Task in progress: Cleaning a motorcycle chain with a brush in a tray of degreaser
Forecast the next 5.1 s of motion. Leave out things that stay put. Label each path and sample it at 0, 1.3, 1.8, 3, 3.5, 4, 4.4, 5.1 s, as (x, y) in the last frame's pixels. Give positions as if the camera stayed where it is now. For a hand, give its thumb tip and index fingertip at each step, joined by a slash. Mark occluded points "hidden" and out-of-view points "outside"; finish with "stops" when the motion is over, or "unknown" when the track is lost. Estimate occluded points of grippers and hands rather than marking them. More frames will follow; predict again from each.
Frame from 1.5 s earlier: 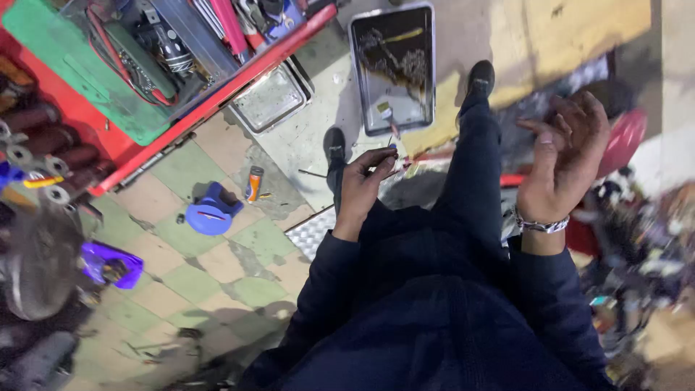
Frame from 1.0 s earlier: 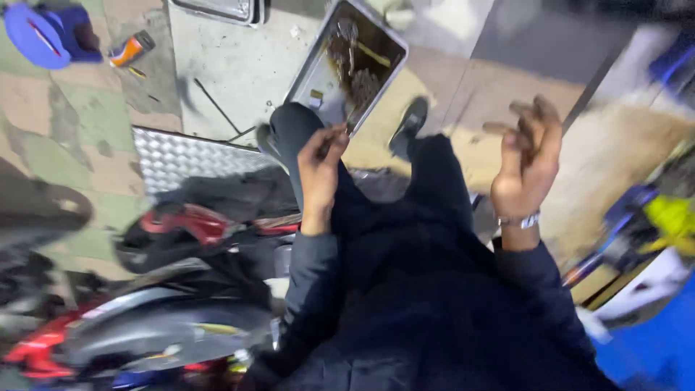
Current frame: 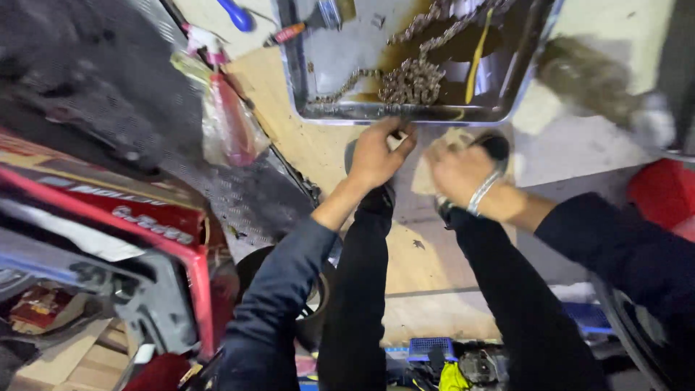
yellow toothbrush: (477, 59) (481, 84) (481, 75) (457, 54) (467, 51) (464, 56) (483, 77) (458, 58)
motorcycle chain: (415, 70) (438, 54) (442, 41) (443, 28) stops
left hand: (419, 137)/(411, 131) (438, 53)/(436, 49) (435, 51)/(432, 44) (440, 43)/(438, 38) (438, 42)/(437, 38) (438, 42)/(435, 42) (435, 47)/(432, 46) (449, 43)/(444, 44)
right hand: (436, 168)/(430, 157) (477, 104)/(492, 106) (478, 106)/(487, 96) (460, 88)/(464, 82) (468, 84)/(471, 76) (471, 87)/(475, 77) (486, 111)/(490, 103) (456, 93)/(460, 84)

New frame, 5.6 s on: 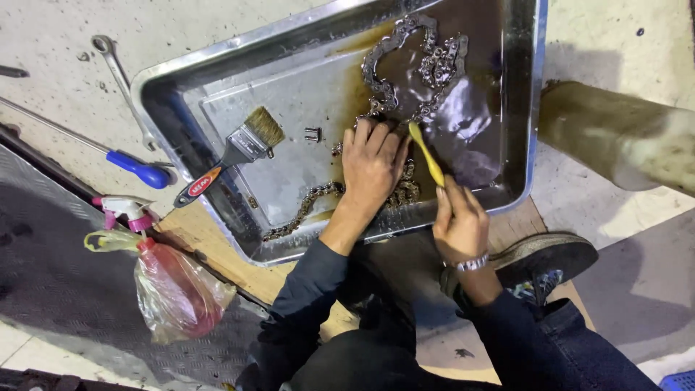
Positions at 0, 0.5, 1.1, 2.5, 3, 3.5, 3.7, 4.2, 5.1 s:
yellow toothbrush: (428, 156) (431, 138) (437, 138) (481, 137) (436, 156) (440, 156) (444, 134) (451, 142) (448, 166)
left hand: (408, 135)/(396, 141) (410, 135)/(401, 138) (421, 126)/(413, 126) (409, 144)/(400, 146) (417, 139)/(408, 140) stops
right hand: (442, 193)/(444, 179) (445, 173)/(449, 160) (448, 175)/(452, 162) (482, 177)/(484, 168) (448, 192)/(450, 180) (451, 191)/(454, 179) (457, 170)/(460, 157) (468, 176)/(469, 162) (463, 201)/(465, 188)

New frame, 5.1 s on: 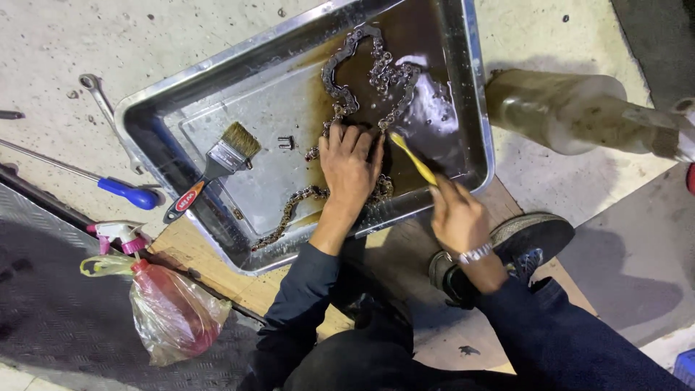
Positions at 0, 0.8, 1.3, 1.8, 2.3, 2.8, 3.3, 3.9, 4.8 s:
yellow toothbrush: (415, 161) (394, 130) (417, 140) (427, 152) (410, 134) (405, 128) (436, 150) (409, 138) (418, 146)
left hand: (379, 138)/(371, 141) (381, 128)/(374, 133) (383, 129)/(375, 135) (390, 127)/(378, 121) (385, 121)/(381, 122) (385, 120)/(380, 120) (384, 127)/(376, 127) (386, 132)/(378, 133) (388, 129)/(378, 134)
right hand: (433, 192)/(434, 180) (413, 161)/(414, 149) (434, 171)/(435, 160) (438, 186)/(439, 177) (424, 168)/(425, 156) (420, 161)/(420, 148) (447, 183)/(448, 175) (424, 172)/(424, 162) (430, 178)/(432, 168)

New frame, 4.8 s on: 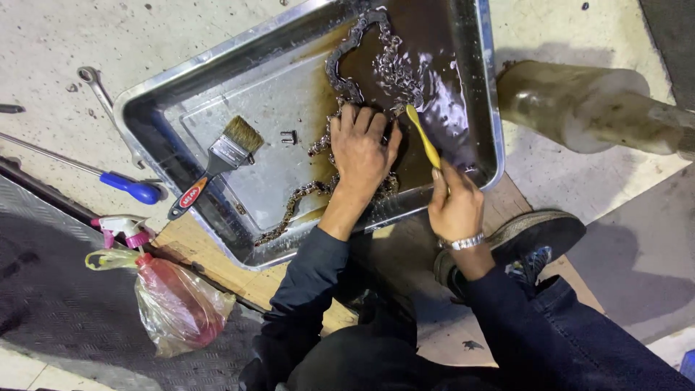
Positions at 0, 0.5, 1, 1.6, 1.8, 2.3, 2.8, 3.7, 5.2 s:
yellow toothbrush: (425, 139) (441, 141) (427, 138) (399, 131) (401, 130) (395, 142) (405, 133) (427, 144) (410, 133)
left hand: (393, 122)/(383, 127) (398, 118)/(390, 108) (398, 111)/(389, 116) (360, 124)/(360, 124) (359, 121)/(359, 124) (360, 125)/(357, 127) (363, 121)/(358, 126) (364, 121)/(359, 120) (381, 120)/(375, 122)
right hand: (436, 173)/(439, 162) (450, 176)/(451, 168) (439, 172)/(441, 162) (421, 161)/(420, 149) (419, 163)/(420, 153) (413, 175)/(412, 163) (423, 167)/(424, 154) (442, 178)/(443, 168) (424, 170)/(423, 159)

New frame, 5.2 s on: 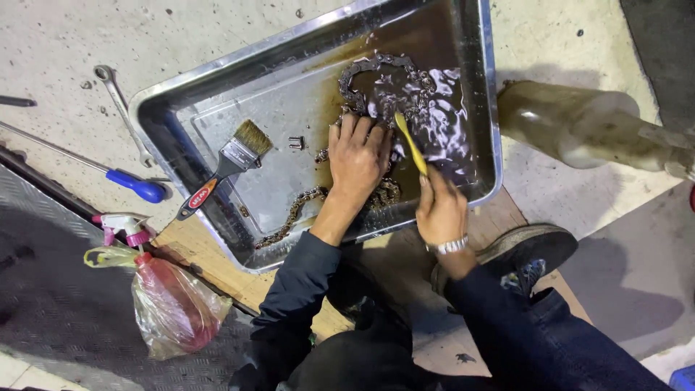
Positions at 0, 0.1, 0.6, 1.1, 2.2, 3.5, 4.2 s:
yellow toothbrush: (413, 146) (414, 153) (412, 159) (442, 153) (425, 140) (423, 141) (452, 157)
right hand: (425, 182)/(424, 171) (427, 185)/(428, 175) (419, 193)/(420, 186) (447, 190)/(447, 183) (434, 176)/(435, 167) (442, 170)/(441, 162) (466, 189)/(465, 180)

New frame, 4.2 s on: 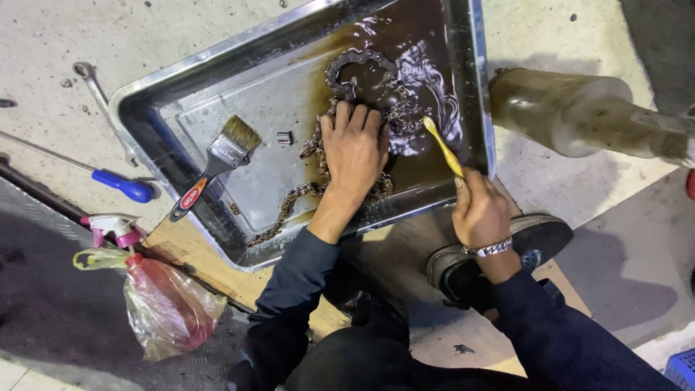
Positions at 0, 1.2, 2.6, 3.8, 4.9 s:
yellow toothbrush: (445, 149) (404, 139) (461, 145) (427, 129) (441, 154)
left hand: (383, 126)/(377, 123) (382, 122)/(376, 119) (408, 98)/(405, 86) (410, 116)/(404, 116) (373, 136)/(375, 124)
right hand: (461, 181)/(460, 173) (418, 175)/(418, 163) (464, 185)/(465, 177) (434, 167)/(435, 158) (452, 189)/(451, 183)

